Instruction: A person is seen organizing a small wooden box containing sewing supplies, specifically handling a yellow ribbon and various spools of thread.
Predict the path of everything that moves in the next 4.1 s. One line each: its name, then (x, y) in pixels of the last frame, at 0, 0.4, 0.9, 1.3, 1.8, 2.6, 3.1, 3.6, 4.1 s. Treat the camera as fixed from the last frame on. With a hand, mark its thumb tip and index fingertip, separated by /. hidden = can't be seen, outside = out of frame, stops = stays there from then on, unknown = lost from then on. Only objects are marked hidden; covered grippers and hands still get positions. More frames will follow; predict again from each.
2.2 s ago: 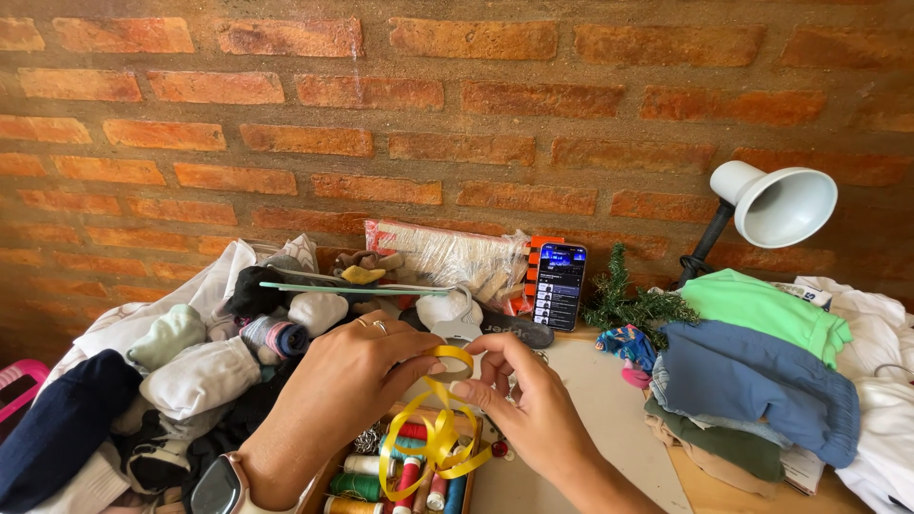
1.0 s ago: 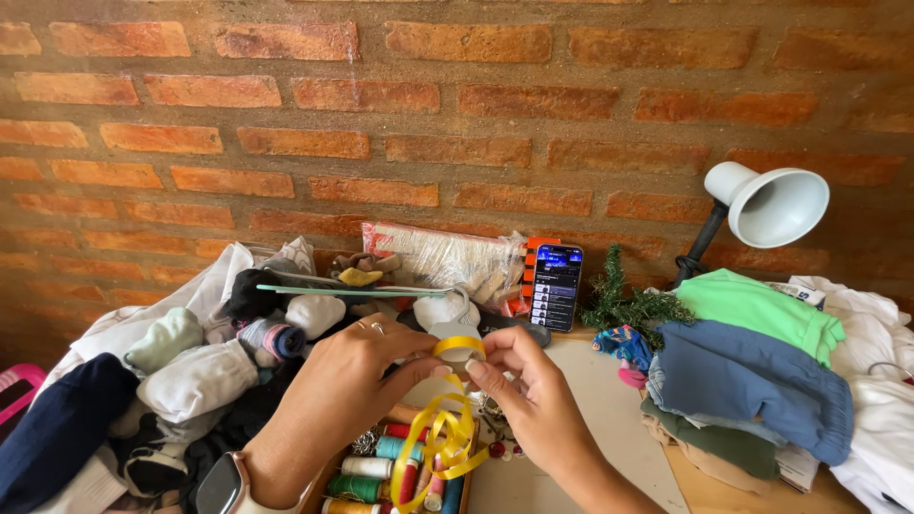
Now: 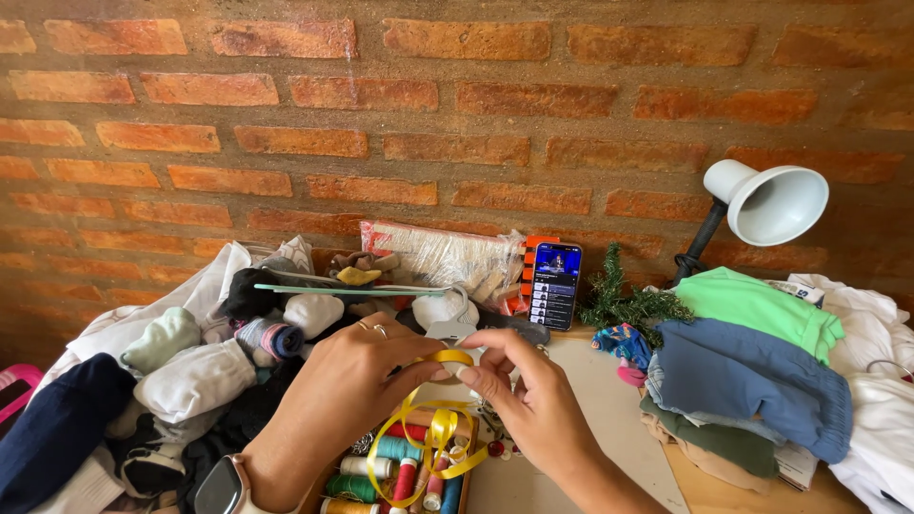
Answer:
left hand: (447, 371)/(443, 355) (440, 364)/(443, 343) (443, 373)/(449, 351) (437, 360)/(441, 334) (443, 368)/(446, 342) (441, 362)/(442, 338) (447, 375)/(446, 355) (440, 370)/(439, 354) (444, 365)/(447, 346)
right hand: (466, 373)/(462, 349) (479, 364)/(479, 352) (464, 377)/(470, 365) (466, 372)/(467, 349) (474, 365)/(477, 353) (472, 366)/(475, 354) (467, 373)/(473, 362) (467, 374)/(465, 348) (470, 369)/(464, 363)

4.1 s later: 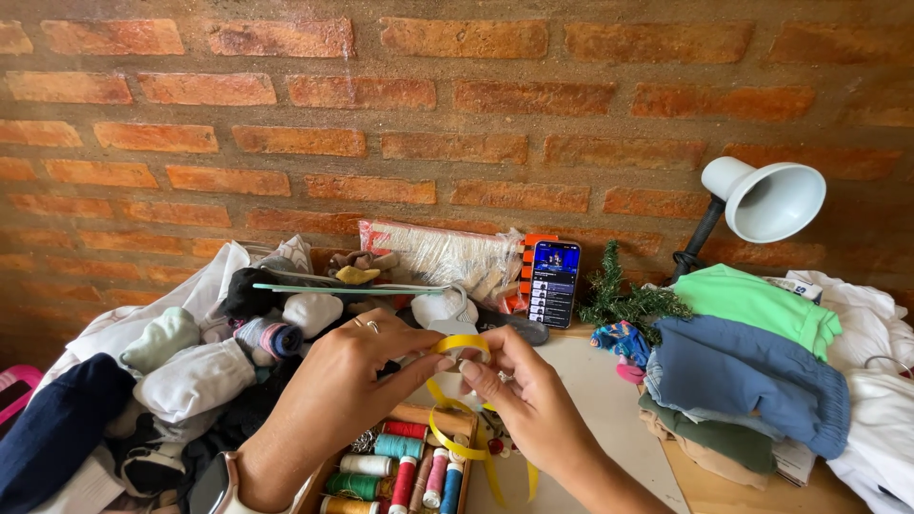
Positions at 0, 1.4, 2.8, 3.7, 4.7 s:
right hand: (469, 368)/(464, 363) (468, 366)/(460, 359) (467, 371)/(474, 342) (461, 375)/(469, 356) (470, 362)/(473, 355)

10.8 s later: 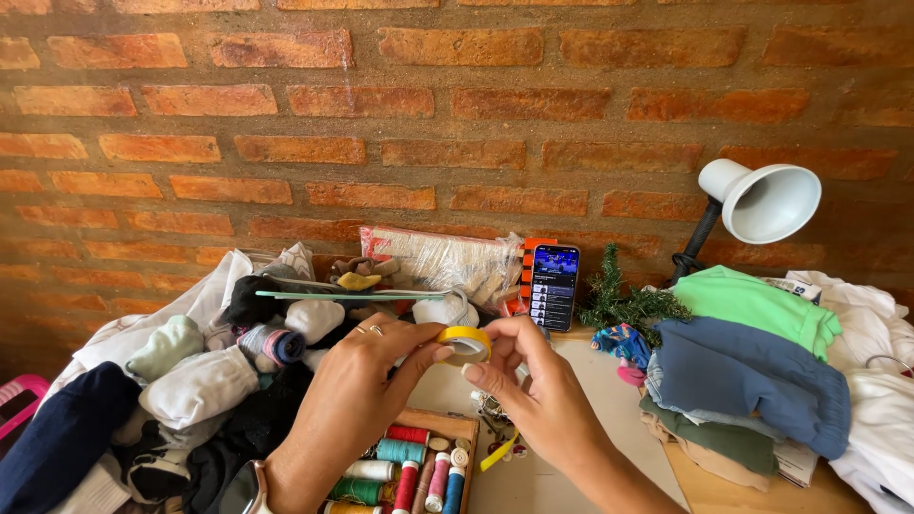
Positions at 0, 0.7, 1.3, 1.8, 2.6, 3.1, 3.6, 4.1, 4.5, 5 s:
left hand: (444, 351)/(445, 335) (453, 359)/(447, 353) (450, 361)/(457, 356) (446, 359)/(449, 342) (448, 359)/(445, 336) (446, 359)/(456, 333) (456, 367)/(465, 342) (455, 367)/(457, 361) (446, 355)/(448, 343) (446, 349)/(451, 335)
right hand: (471, 368)/(481, 341) (480, 361)/(481, 335) (474, 364)/(473, 348) (475, 364)/(473, 344) (479, 357)/(480, 352) (479, 361)/(484, 351) (475, 367)/(482, 357) (475, 363)/(478, 354) (476, 363)/(482, 339) (483, 357)/(473, 363)

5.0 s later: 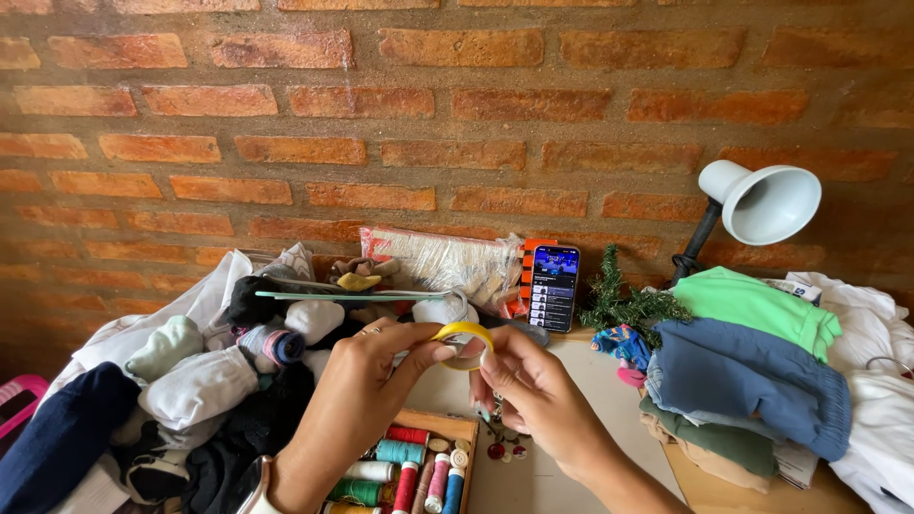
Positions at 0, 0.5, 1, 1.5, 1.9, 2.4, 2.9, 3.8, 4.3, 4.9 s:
yellow ribbon: (466, 336) (461, 342) (449, 356) (444, 346) (449, 376) (446, 384) (448, 391) (450, 411) (446, 436) (485, 400)
left hand: (444, 351)/(449, 337) (437, 341)/(447, 331) (422, 333)/(414, 335) (376, 309)/(366, 312) (426, 346)/(410, 367) (424, 378)/(417, 382) (440, 371)/(423, 391) (435, 370)/(425, 397) (462, 412)/(455, 405) (490, 420)/(481, 407)
right hand: (482, 359)/(471, 365) (486, 359)/(494, 389) (472, 369)/(476, 392) (482, 359)/(489, 382) (474, 371)/(486, 399) (470, 384)/(480, 410) (472, 384)/(483, 414) (468, 408)/(494, 428) (468, 418)/(490, 434) (496, 399)/(512, 428)

